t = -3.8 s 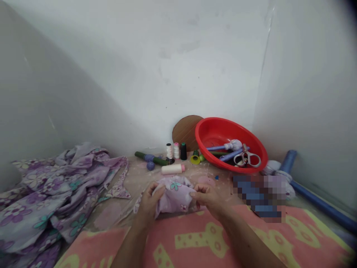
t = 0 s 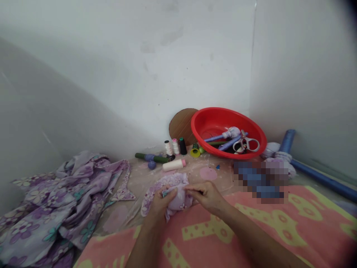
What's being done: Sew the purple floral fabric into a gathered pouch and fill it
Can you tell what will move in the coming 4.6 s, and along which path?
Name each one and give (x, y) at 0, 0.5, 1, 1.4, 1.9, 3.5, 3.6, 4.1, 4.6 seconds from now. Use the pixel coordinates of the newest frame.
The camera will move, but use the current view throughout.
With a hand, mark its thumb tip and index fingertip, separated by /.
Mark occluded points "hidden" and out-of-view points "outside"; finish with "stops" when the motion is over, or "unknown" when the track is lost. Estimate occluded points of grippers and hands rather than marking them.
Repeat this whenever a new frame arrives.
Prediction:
sewing needle with thread: (184, 189) (183, 190) (183, 191) (184, 191) (186, 192) hidden hidden (209, 169) (233, 152)
right hand: (190, 192)/(182, 189) (190, 192)/(182, 191) (191, 192)/(182, 192) (190, 192)/(184, 193) (189, 194)/(185, 194) (190, 191)/(183, 190) (189, 192)/(181, 191) (211, 164)/(211, 170) (233, 156)/(230, 155)

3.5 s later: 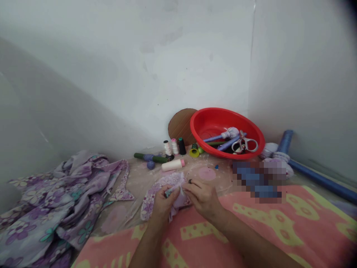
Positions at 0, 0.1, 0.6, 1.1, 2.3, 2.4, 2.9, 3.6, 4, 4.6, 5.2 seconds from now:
sewing needle with thread: hidden hidden (208, 169) (232, 152) (223, 159) (226, 159) (225, 157) (182, 188) (181, 188) (182, 189) (186, 189)
left hand: (180, 189)/(176, 193) (182, 190)/(178, 193) (176, 187)/(171, 193) (174, 187)/(170, 192) (173, 187)/(170, 190) (173, 187)/(170, 190) (173, 187)/(171, 190) (176, 190)/(175, 189) (177, 191)/(175, 190) (177, 191)/(174, 193) (179, 192)/(178, 191)
right hand: (189, 191)/(182, 190) (187, 192)/(180, 191) (209, 164)/(210, 170) (232, 156)/(228, 155) (225, 160)/(223, 164) (229, 159)/(227, 163) (225, 161)/(223, 158) (190, 192)/(181, 190) (189, 192)/(181, 190) (190, 191)/(182, 191) (192, 191)/(184, 191)

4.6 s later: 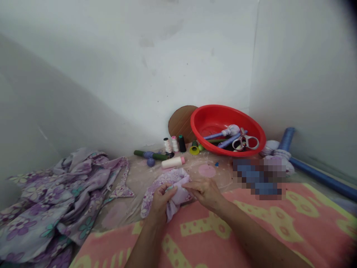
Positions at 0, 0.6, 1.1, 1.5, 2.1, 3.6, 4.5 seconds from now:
left hand: (177, 188)/(174, 190) (179, 189)/(178, 188) (180, 190)/(178, 191) (180, 192)/(180, 192) (184, 197)/(182, 198) (182, 194)/(180, 196) (185, 195)/(182, 200)
right hand: (190, 188)/(182, 188) (192, 189)/(184, 188) (191, 187)/(186, 188) (190, 189)/(186, 191) (191, 197)/(184, 193) (195, 198)/(192, 200) (192, 195)/(193, 198)

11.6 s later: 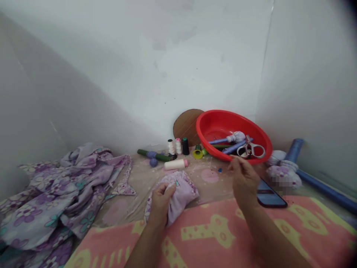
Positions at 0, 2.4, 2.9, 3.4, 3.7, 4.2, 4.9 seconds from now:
sewing needle with thread: (234, 156) hidden (207, 170) (199, 179) hidden hidden hidden
left hand: (176, 186)/(175, 190) (183, 196)/(179, 199) (177, 188)/(173, 194) (180, 188)/(179, 193) (185, 190)/(185, 196) (187, 199)/(185, 196) (181, 187)/(178, 183)

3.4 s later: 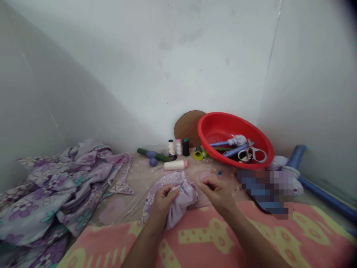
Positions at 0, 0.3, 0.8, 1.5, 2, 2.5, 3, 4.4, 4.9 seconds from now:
sewing needle with thread: (199, 182) hidden hidden hidden hidden (192, 183) (187, 187) (187, 190) hidden
left hand: (179, 190)/(178, 195) (185, 192)/(184, 198) (186, 202)/(184, 198) (181, 189)/(177, 184) (186, 194)/(185, 194) (181, 190)/(182, 188) (180, 191)/(179, 188) (184, 193)/(182, 193) (189, 200)/(187, 205)
right hand: (200, 184)/(201, 189) (187, 198)/(182, 187) (191, 190)/(193, 193) (190, 190)/(193, 193) (193, 185)/(192, 188) (194, 187)/(190, 190) (193, 193)/(185, 188) (195, 194)/(186, 194) (195, 200)/(187, 189)

